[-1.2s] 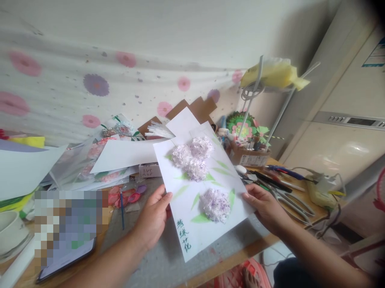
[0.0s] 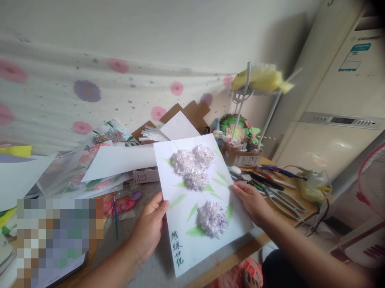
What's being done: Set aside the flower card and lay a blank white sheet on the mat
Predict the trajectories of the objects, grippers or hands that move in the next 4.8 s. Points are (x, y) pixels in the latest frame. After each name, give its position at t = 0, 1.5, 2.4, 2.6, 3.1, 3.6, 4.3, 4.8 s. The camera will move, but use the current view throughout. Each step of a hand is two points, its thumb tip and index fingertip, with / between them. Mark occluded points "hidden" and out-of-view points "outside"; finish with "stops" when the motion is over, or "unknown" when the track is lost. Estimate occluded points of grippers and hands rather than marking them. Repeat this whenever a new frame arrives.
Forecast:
hydrangea flower card: (199, 198) (200, 198) (206, 199) (211, 207) (148, 192) (100, 153) (110, 161) (106, 164)
left hand: (171, 198)/(173, 188) (172, 198)/(173, 188) (173, 200)/(175, 191) (172, 201)/(177, 197) (108, 197)/(113, 191) (78, 151)/(82, 153) (90, 148)/(89, 151) unknown
right hand: (228, 186)/(228, 191) (231, 186)/(230, 190) (234, 187)/(234, 191) (234, 189)/(235, 192) (229, 184)/(219, 188) (233, 183)/(222, 188) (242, 184)/(233, 189) (247, 186)/(236, 190)

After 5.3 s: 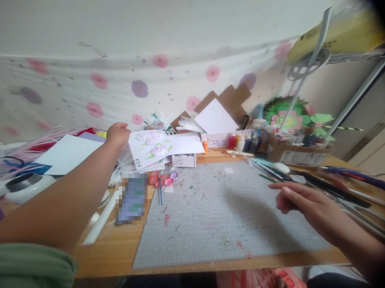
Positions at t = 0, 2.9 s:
hydrangea flower card: (150, 148) (141, 136)
blank white sheet: (185, 144) (178, 138)
right hand: (281, 187)/(270, 190) (191, 145)/(190, 146)

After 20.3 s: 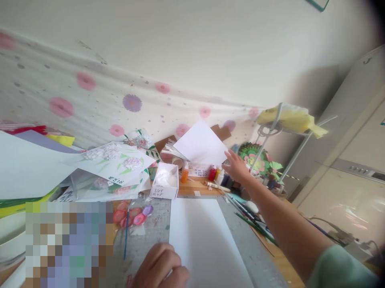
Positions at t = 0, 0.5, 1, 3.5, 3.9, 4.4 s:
small clear bag of black material: hidden hidden hidden (215, 239) (197, 267) (196, 267)

